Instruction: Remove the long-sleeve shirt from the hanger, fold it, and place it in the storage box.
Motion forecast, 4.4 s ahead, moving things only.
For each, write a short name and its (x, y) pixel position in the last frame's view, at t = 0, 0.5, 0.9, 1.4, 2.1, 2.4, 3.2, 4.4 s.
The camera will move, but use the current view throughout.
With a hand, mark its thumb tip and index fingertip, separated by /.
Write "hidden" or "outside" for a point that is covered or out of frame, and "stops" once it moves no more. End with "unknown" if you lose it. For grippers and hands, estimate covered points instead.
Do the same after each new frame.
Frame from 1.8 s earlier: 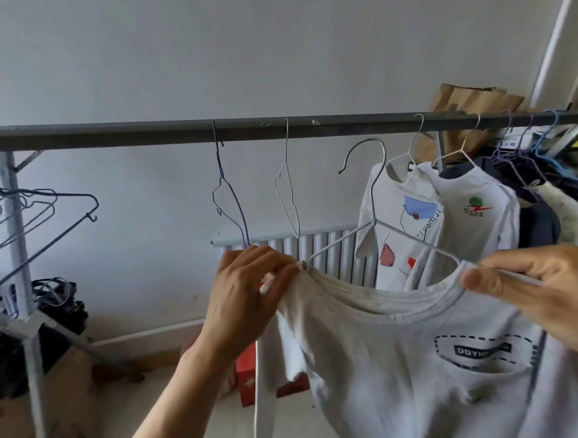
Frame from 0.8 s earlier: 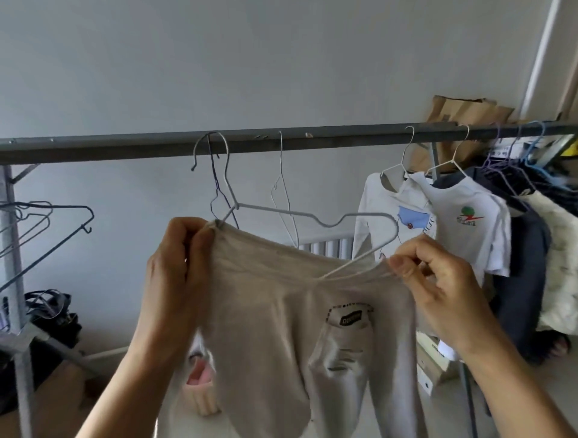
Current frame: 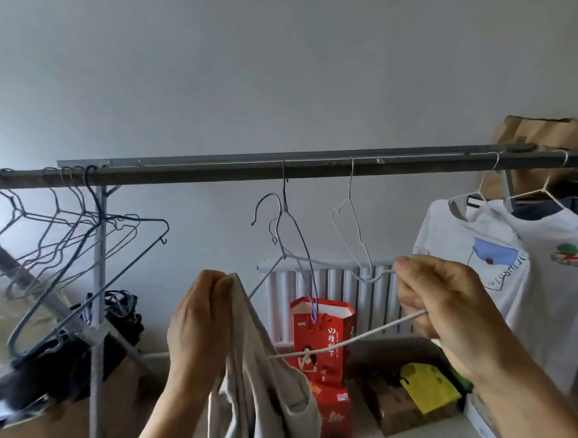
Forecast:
light gray long-sleeve shirt with black pocket label: (262, 384) (178, 360) (154, 376) (206, 413) outside outside outside outside
white wire hanger: (303, 294) (281, 219) (254, 223) (259, 238) (255, 242) stops
left hand: (223, 275)/(229, 291) (187, 282)/(184, 302) (172, 300)/(182, 308) (188, 296)/(199, 301) (127, 317)/(132, 329) (122, 347)/(128, 359) outside (96, 396)/(106, 421)
right hand: (397, 258)/(425, 304) (323, 217)/(321, 249) (278, 227)/(274, 253) (243, 281)/(249, 267) (270, 346)/(257, 351) (145, 395)/(141, 367) (182, 372)/(190, 379) (111, 380)/(105, 403)

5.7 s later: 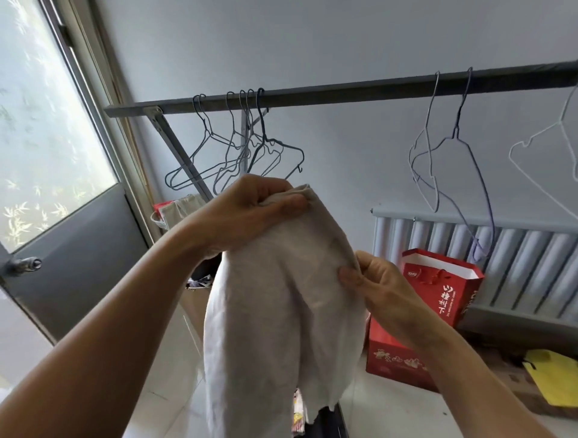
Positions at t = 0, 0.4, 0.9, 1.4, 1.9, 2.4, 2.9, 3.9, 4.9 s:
light gray long-sleeve shirt with black pocket label: (280, 312) (299, 271) (303, 281) (312, 285) (305, 281) (319, 287) (322, 294) (312, 309) (330, 257)
left hand: (311, 202)/(294, 222) (292, 180)/(269, 209) (319, 136)/(303, 187) (350, 144)/(302, 182) (342, 129)/(300, 170) (258, 152)/(297, 168) (309, 256)/(295, 239) (299, 261)/(292, 255) (309, 277)/(324, 288)
right hand: (333, 264)/(327, 274) (370, 213)/(365, 241) (331, 205)/(331, 236) (340, 217)/(332, 234) (315, 260)/(322, 230) (331, 238)/(319, 242) (332, 242)/(318, 240) (316, 270)/(322, 261) (333, 228)/(335, 247)

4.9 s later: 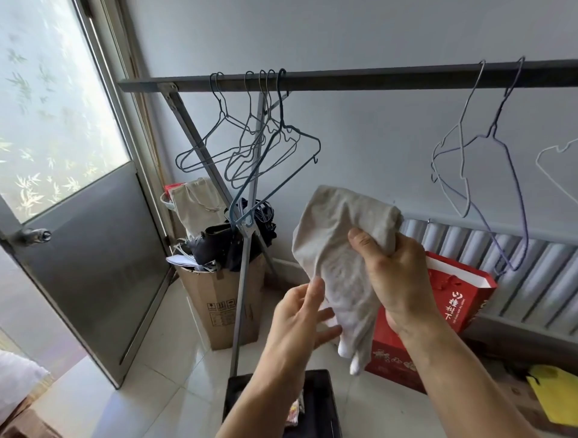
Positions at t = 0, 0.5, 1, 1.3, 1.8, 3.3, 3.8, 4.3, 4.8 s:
light gray long-sleeve shirt with black pocket label: (345, 257) (313, 289) (279, 299) (275, 306) (292, 304) (293, 381) (285, 403) (284, 395) (282, 395)
left hand: (320, 276)/(335, 289) (292, 273)/(315, 277) (247, 276)/(281, 284) (241, 280)/(267, 288) (291, 297)/(288, 298) (290, 383)/(290, 383) (280, 410)/(272, 401) (273, 415)/(276, 403) (291, 399)/(292, 399)
right hand: (351, 226)/(351, 246) (328, 258)/(330, 251) (293, 270)/(295, 283) (290, 292)/(288, 289) (311, 301)/(329, 295) (297, 387)/(297, 391) (292, 407)/(291, 403) (293, 395)/(301, 394) (305, 397)/(303, 402)

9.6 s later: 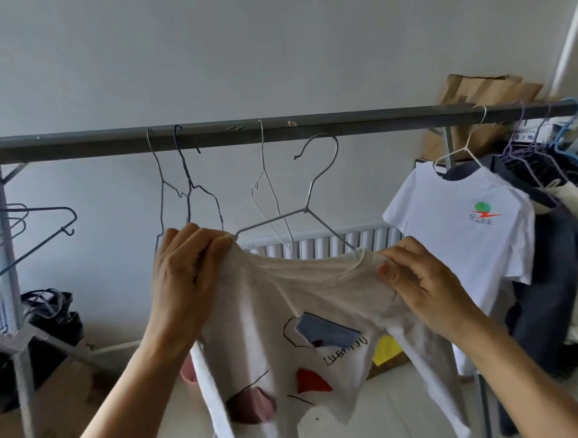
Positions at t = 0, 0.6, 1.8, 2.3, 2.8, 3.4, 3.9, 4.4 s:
white long-sleeve shirt with blue and red patches: (303, 334) (316, 347) (274, 372) (312, 351) (264, 335) (284, 363) (266, 367) (288, 389)
white wire hanger: (303, 235) (289, 253) (302, 295) (423, 216) (331, 181) (313, 201) stops
left hand: (221, 236)/(233, 242) (253, 227)/(267, 231) (251, 279)/(254, 301) (278, 269)/(279, 291) (265, 259)/(260, 283) (268, 266)/(275, 273) (219, 247)/(253, 279) (223, 292)/(233, 295)
right hand: (378, 264)/(373, 264) (385, 262)/(374, 267) (399, 258)/(403, 291) (567, 188)/(541, 225) (377, 176)/(369, 188) (276, 269)/(263, 264) (252, 279)/(246, 284) (248, 299)/(250, 301)

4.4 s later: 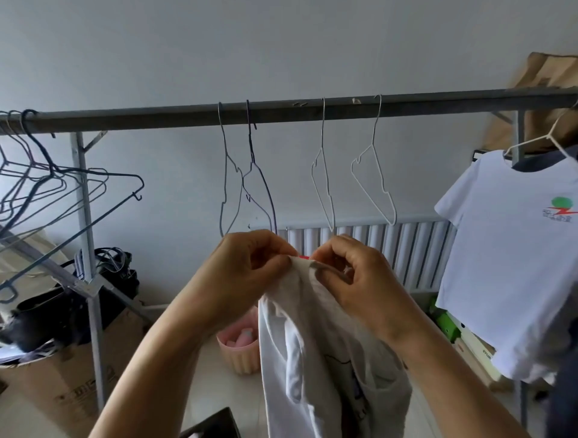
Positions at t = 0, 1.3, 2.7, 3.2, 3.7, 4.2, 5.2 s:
white long-sleeve shirt with blue and red patches: (325, 361) (268, 345) (312, 380) (321, 357) (320, 371) (290, 342) (268, 363)
left hand: (286, 257)/(297, 259) (206, 253)/(206, 272) (286, 256)/(320, 275) (277, 271)/(280, 281) (349, 279)/(330, 258) (328, 223)/(285, 243) (291, 230)/(272, 247)
right hand: (309, 266)/(311, 267) (367, 250)/(356, 264) (288, 267)/(296, 274) (330, 261)/(341, 274) (314, 271)/(313, 270) (333, 317)/(323, 305) (334, 353)/(317, 361)

